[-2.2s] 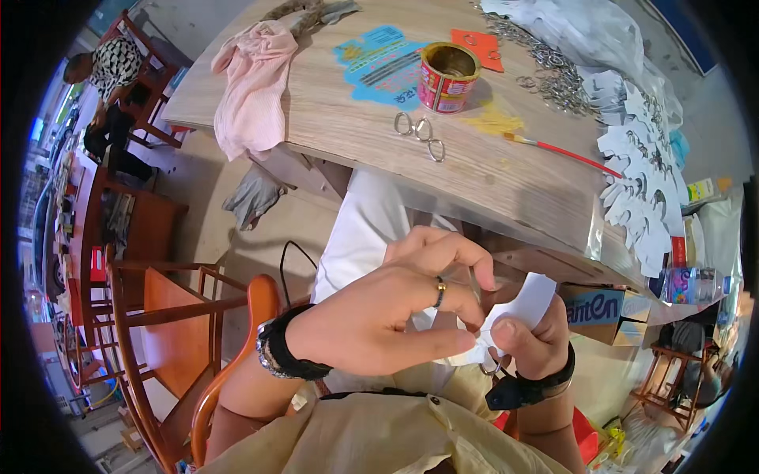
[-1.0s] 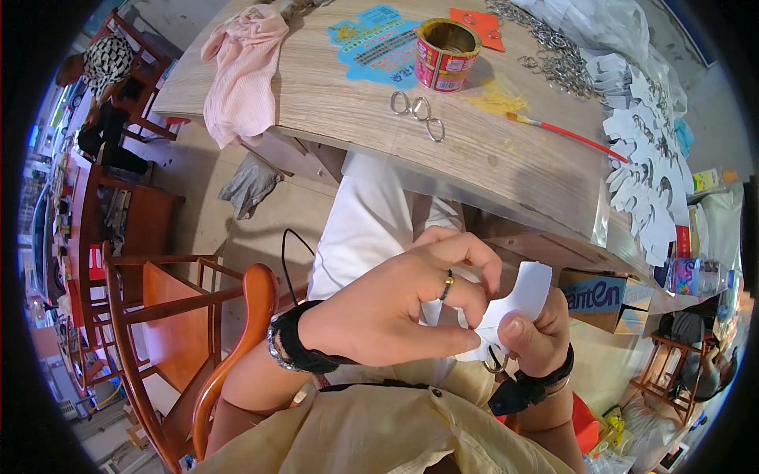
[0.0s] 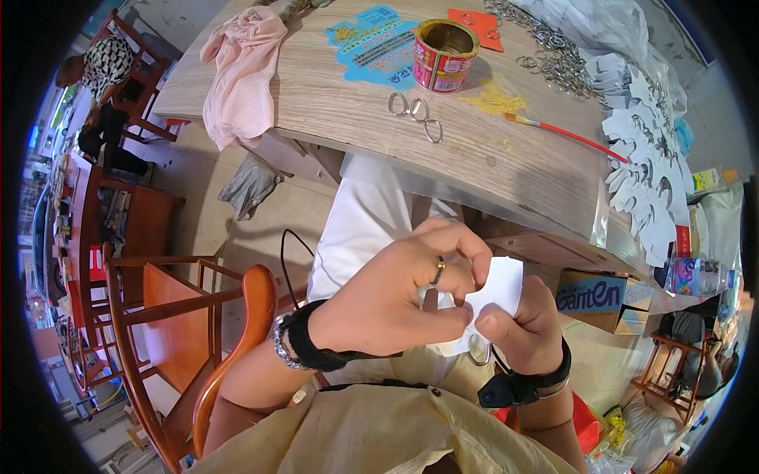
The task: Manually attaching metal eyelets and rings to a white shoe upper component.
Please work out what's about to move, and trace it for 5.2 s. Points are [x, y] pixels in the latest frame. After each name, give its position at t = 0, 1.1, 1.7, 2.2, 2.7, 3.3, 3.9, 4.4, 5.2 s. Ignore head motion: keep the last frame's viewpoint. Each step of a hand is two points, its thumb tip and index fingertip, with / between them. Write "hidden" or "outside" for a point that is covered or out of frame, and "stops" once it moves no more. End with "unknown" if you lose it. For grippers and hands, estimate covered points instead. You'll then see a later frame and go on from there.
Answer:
white shoe upper piece: [482, 308] [487, 292] [491, 299] [493, 302] [495, 292] [511, 274] [481, 289] [372, 223] [316, 181]
left hand: [463, 319]/[459, 313] [454, 325]/[446, 309] [449, 326]/[446, 315] [459, 326]/[454, 314] [461, 320]/[462, 308] [490, 314]/[483, 304] [457, 327]/[463, 313] [355, 267]/[370, 229] [309, 219]/[309, 160]
right hand: [478, 315]/[466, 325] [506, 300]/[482, 325] [498, 323]/[487, 312] [496, 322]/[479, 311] [505, 301]/[482, 309] [540, 261]/[506, 294] [528, 219]/[508, 254] [494, 116]/[497, 159] [443, 147]/[458, 136]

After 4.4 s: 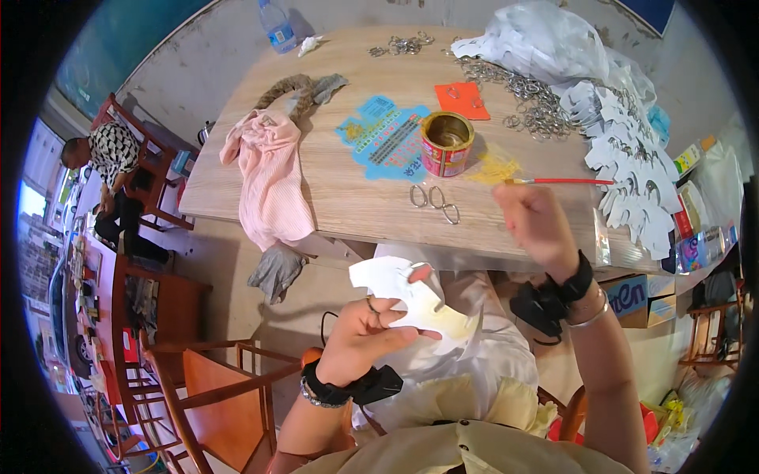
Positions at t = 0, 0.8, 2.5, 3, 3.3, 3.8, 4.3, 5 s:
white shoe upper piece: [417, 302] [372, 282] [363, 303] stops
oval metal ring: [451, 213] [451, 215] [401, 310] stops
left hand: [411, 338]/[417, 307] [373, 311]/[363, 266] [389, 341]/[385, 317] [390, 338]/[390, 313] [390, 342]/[389, 317] [386, 344]/[384, 316] [385, 335]/[377, 338] [378, 343]/[366, 333]
right hand: [493, 191]/[502, 225] [456, 223]/[467, 211] [415, 300]/[416, 285] [417, 304]/[418, 290] [417, 304]/[418, 290] [411, 297]/[416, 284] [406, 297]/[415, 286] [411, 294]/[420, 282]

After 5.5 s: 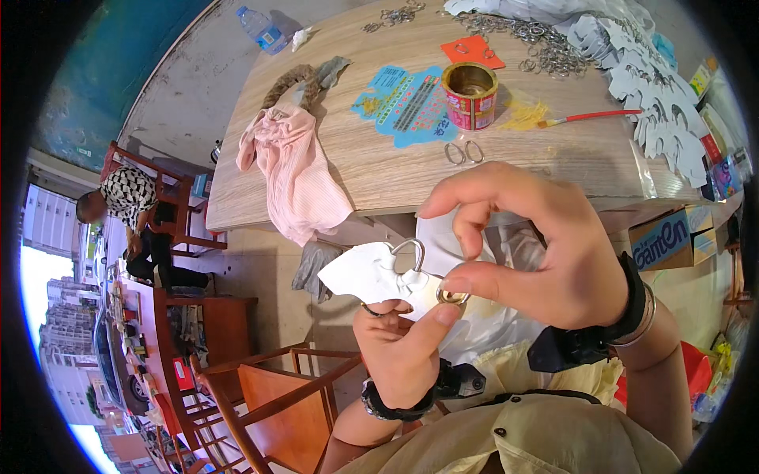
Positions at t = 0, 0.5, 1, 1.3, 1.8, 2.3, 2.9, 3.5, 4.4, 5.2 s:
white shoe upper piece: [413, 287] [406, 294] [431, 284] [445, 283] [454, 269] [451, 262] [434, 250] [412, 246] [418, 240] [407, 263]
oval metal ring: [453, 294] [444, 310] [470, 303] [487, 297] [494, 284] [492, 280] [460, 255] [449, 239] [452, 246] [454, 249]
left hand: [445, 315]/[416, 269] [440, 330]/[409, 267] [454, 323]/[435, 267] [472, 321]/[452, 266] [481, 301]/[461, 255] [473, 288]/[451, 265] [438, 270]/[436, 262] [438, 267]/[426, 255] [442, 269]/[433, 254] [448, 282]/[426, 250]
right hand: [459, 281]/[460, 244] [458, 323]/[465, 288] [485, 276]/[482, 276] [488, 284]/[464, 286] [496, 283]/[475, 280] [506, 272]/[507, 263] [506, 246]/[487, 240] [480, 252]/[472, 236] [475, 257]/[472, 249] [480, 263]/[481, 245]

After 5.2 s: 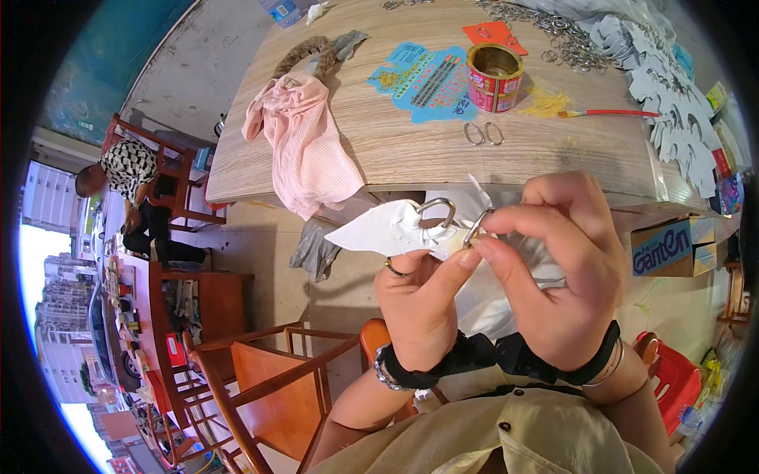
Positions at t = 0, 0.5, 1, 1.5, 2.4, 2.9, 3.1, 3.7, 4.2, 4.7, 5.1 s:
white shoe upper piece: [427, 239] [429, 241] [445, 228] [438, 235] [428, 248] [428, 253] [428, 257] [436, 283] [479, 275] [515, 224] [502, 250]
oval metal ring: [478, 228] [483, 232] [488, 244] [483, 234] [482, 235] [483, 236] [484, 246] [485, 246] [490, 222] [505, 167] [485, 231]
left hand: [468, 263]/[447, 227] [470, 263]/[452, 225] [473, 270]/[456, 247] [472, 255]/[455, 243] [473, 269]/[446, 229] [475, 266]/[444, 231] [476, 275]/[442, 236] [472, 280]/[454, 262] [463, 266]/[465, 231] [514, 341]/[497, 207] [471, 240]/[492, 246]
right hand: [503, 244]/[509, 224] [505, 248]/[516, 235] [508, 258]/[515, 252] [498, 258]/[511, 236] [488, 256]/[507, 238] [497, 247]/[509, 241] [496, 260]/[510, 254] [482, 285]/[492, 268] [492, 254]/[502, 240] [526, 200]/[532, 186] [524, 259]/[517, 249]

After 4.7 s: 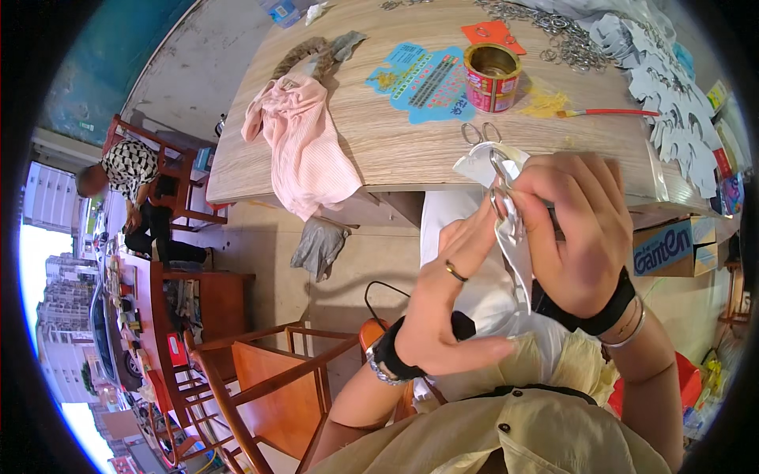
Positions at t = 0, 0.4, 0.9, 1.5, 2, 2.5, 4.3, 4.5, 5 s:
white shoe upper piece: [510, 225] [497, 251] [491, 262] [486, 243] [484, 241] [487, 240] [497, 254] [490, 238] [487, 239]
oval metal ring: [499, 168] [480, 232] [477, 236] [467, 229] [463, 235] [460, 248] [486, 265] stops
left hand: [509, 340]/[492, 208] [466, 241]/[488, 247] [474, 245]/[485, 247] [448, 233]/[474, 254] [467, 261]/[477, 245] [460, 271]/[464, 259] [481, 291]/[475, 287] [478, 288]/[473, 284] [477, 287]/[474, 279]
right hand: [521, 201]/[526, 187] [519, 260]/[511, 249] [514, 262]/[508, 255] [512, 283]/[502, 267] [502, 302]/[499, 262] [510, 300]/[492, 271] [516, 278]/[533, 261] [514, 278]/[517, 264] [511, 265]/[519, 256]

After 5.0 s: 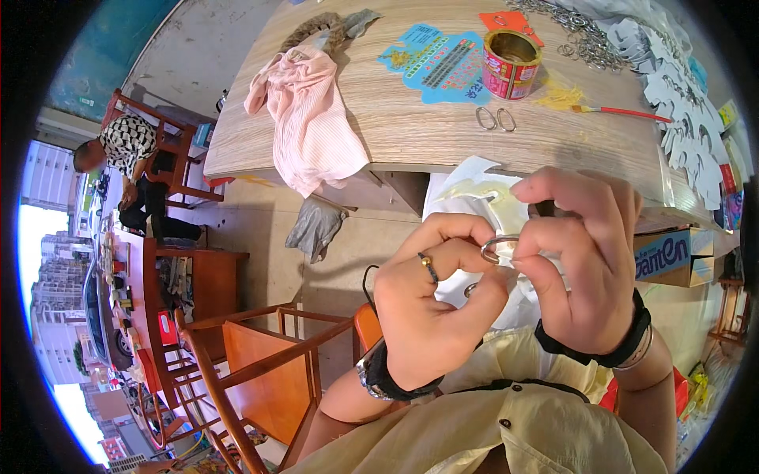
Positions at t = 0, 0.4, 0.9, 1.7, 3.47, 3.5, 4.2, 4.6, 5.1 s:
white shoe upper piece: [504, 225] [510, 219] [504, 230] [500, 221] [496, 216] [498, 216] [506, 224] [489, 214] [499, 223]
oval metal ring: [503, 249] [501, 249] [502, 246] [496, 243] [500, 243] [501, 243] [499, 244] [504, 247] [492, 238]
right hand: [527, 255]/[538, 245] [529, 247]/[542, 240] [530, 246]/[539, 238] [522, 270]/[533, 249] [530, 254]/[523, 244] [529, 254]/[524, 243] [536, 239]/[545, 231] [530, 248]/[537, 233] [521, 265]/[517, 226]

